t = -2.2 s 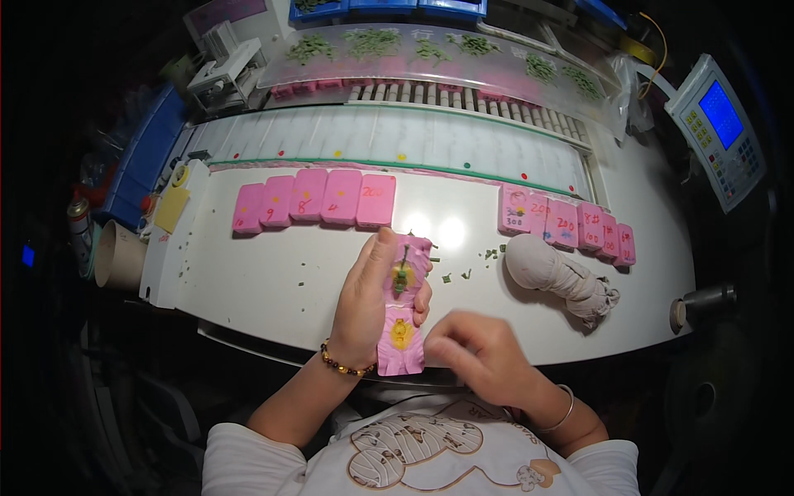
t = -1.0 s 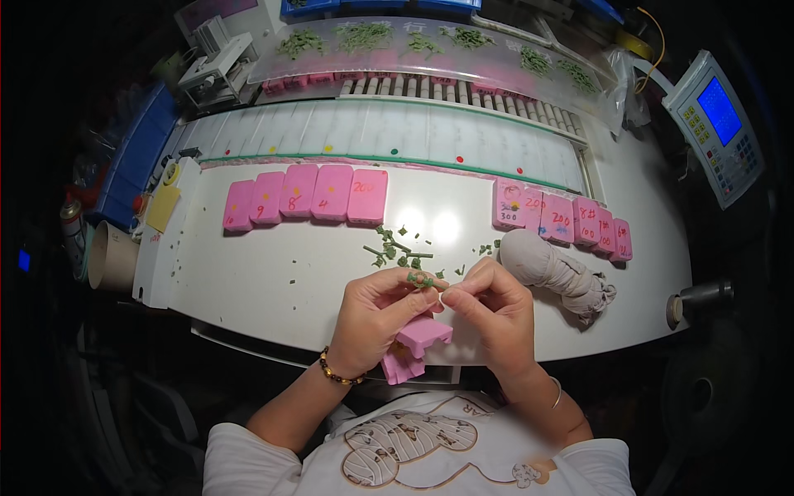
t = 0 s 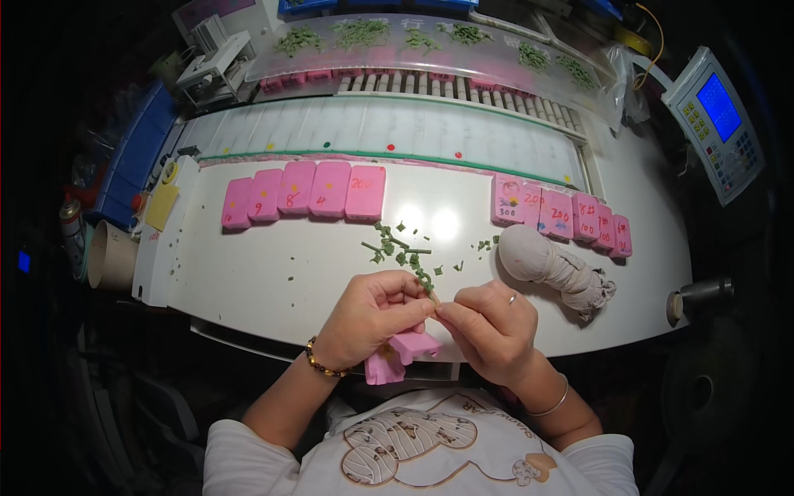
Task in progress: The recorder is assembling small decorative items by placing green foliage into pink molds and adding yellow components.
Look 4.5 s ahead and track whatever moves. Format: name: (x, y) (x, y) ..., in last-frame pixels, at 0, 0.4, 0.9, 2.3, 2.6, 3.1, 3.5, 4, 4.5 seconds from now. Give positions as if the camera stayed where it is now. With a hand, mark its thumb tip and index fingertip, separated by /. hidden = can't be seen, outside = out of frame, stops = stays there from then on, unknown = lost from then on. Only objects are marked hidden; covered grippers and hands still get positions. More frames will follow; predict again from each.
pink rubber mold: (399, 353) (419, 348) (397, 355) (408, 353) (416, 333) (365, 235) (472, 97) (440, 258) (444, 270)
green molded sprig: (426, 284) (438, 310) (414, 280) (441, 278) (441, 279) (439, 216) hidden hidden hidden
gray cloth powder pouch: (552, 267) (552, 267) (552, 267) (552, 267) (552, 267) (552, 267) (552, 267) (541, 273) (524, 283)
left hand: (430, 305)/(430, 306) (428, 325)/(429, 312) (417, 295)/(415, 292) (431, 304)/(428, 301) (426, 303)/(419, 298) (416, 225)/(413, 230) (500, 42)/(495, 72) (440, 186)/(460, 207) (427, 207)/(443, 203)
right hand: (454, 318)/(446, 304) (447, 321)/(450, 313) (464, 278)/(478, 289) (453, 299)/(446, 258) (459, 288)/(451, 260) (485, 272)/(487, 246) (524, 274)/(539, 248) (545, 287)/(515, 246) (519, 302)/(486, 271)

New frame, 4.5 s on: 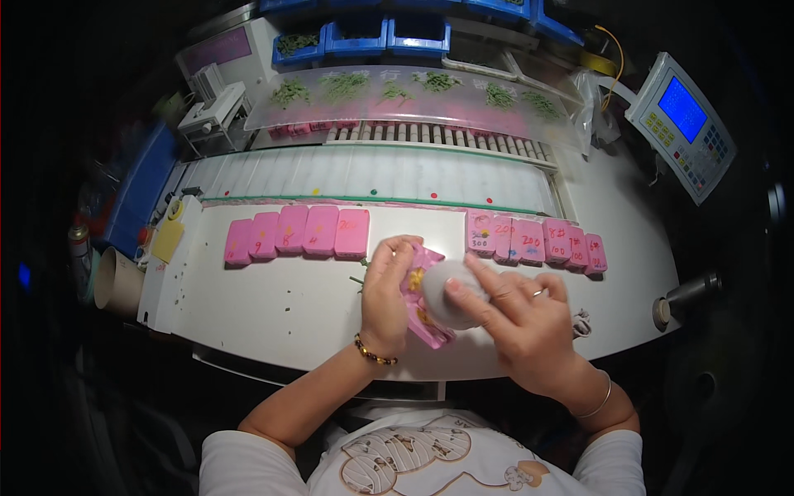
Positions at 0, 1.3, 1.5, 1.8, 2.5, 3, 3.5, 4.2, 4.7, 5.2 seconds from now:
pink rubber mold: (421, 298) (453, 278) (465, 268) (499, 305) (467, 265) (444, 253) (303, 165) (244, 164) stops
pink rubber mold: (352, 233) (352, 233) (352, 233) (352, 233) (352, 233) (352, 233) (352, 233) (391, 263) (398, 283) (401, 275)
gray cloth powder pouch: (490, 303) (521, 297) stops
left hand: (402, 244)/(417, 240) (438, 285)/(441, 263) (441, 281)/(440, 258) (455, 321)/(459, 291) (448, 281)/(441, 254) (435, 271)/(425, 241) (312, 178)/(295, 164) (376, 262)/(399, 240) (403, 316)/(406, 247) (407, 286)/(389, 236)
right hand: (488, 320)/(453, 294) (463, 288)/(489, 271) (464, 286)/(494, 263) (483, 329)/(488, 292) (467, 279)/(482, 255) (451, 280)/(474, 259) (359, 252)/(372, 197) (388, 307)/(408, 219) (409, 304)/(408, 264) (423, 285)/(427, 244)

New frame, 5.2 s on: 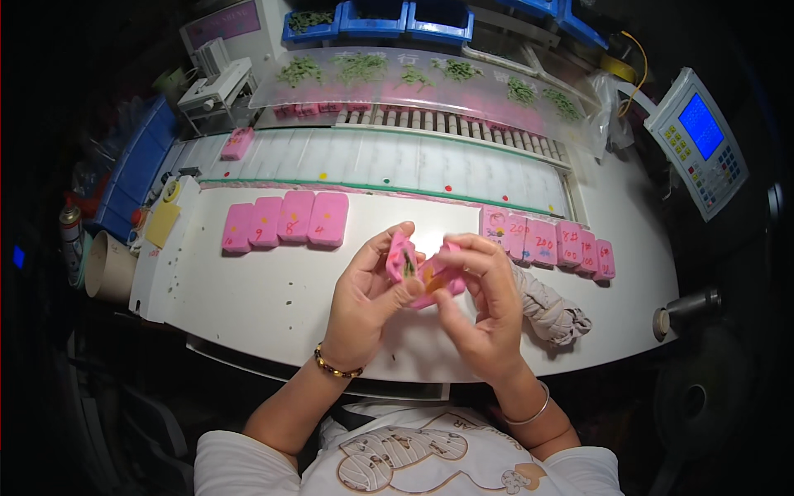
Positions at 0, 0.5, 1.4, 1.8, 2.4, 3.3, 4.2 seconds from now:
pink rubber mold: (419, 273) (395, 298) (401, 309) (397, 304) (412, 354) (403, 344) (412, 107)
green molded sprig: (408, 264) (385, 283) (393, 319) (459, 263) (439, 285) (428, 274) hidden
left hand: (429, 286)/(410, 231) (384, 244)/(394, 264) (381, 259)/(378, 251) (376, 233)/(389, 255) (432, 293)/(442, 304) (426, 295)/(432, 299) (430, 66)/(428, 86)
right hand: (446, 286)/(453, 243) (412, 329)/(412, 309) (412, 330)/(414, 320) (475, 271)/(480, 260) (452, 311)/(460, 304) (459, 268)/(442, 245) (459, 288)/(453, 259)

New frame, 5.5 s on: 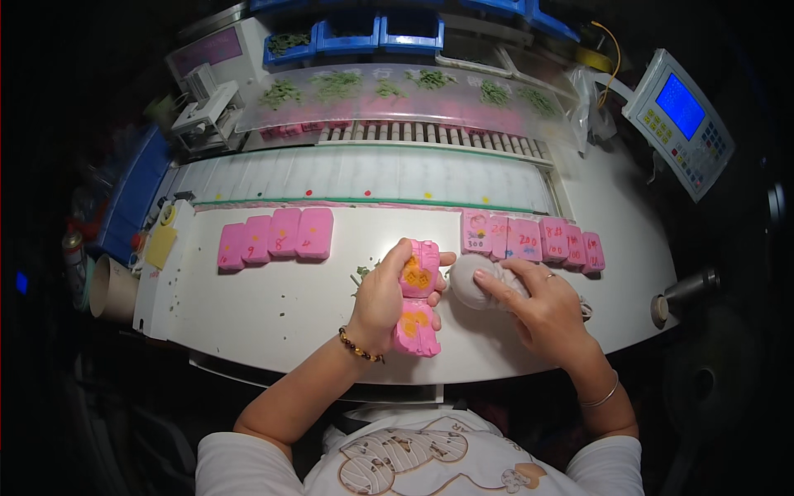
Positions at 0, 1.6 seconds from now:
pink rubber mold: (419, 299) (395, 271)
left hand: (403, 239)/(446, 257) (362, 236)/(402, 246)
right hand: (516, 306)/(488, 272) (497, 311)/(478, 265)

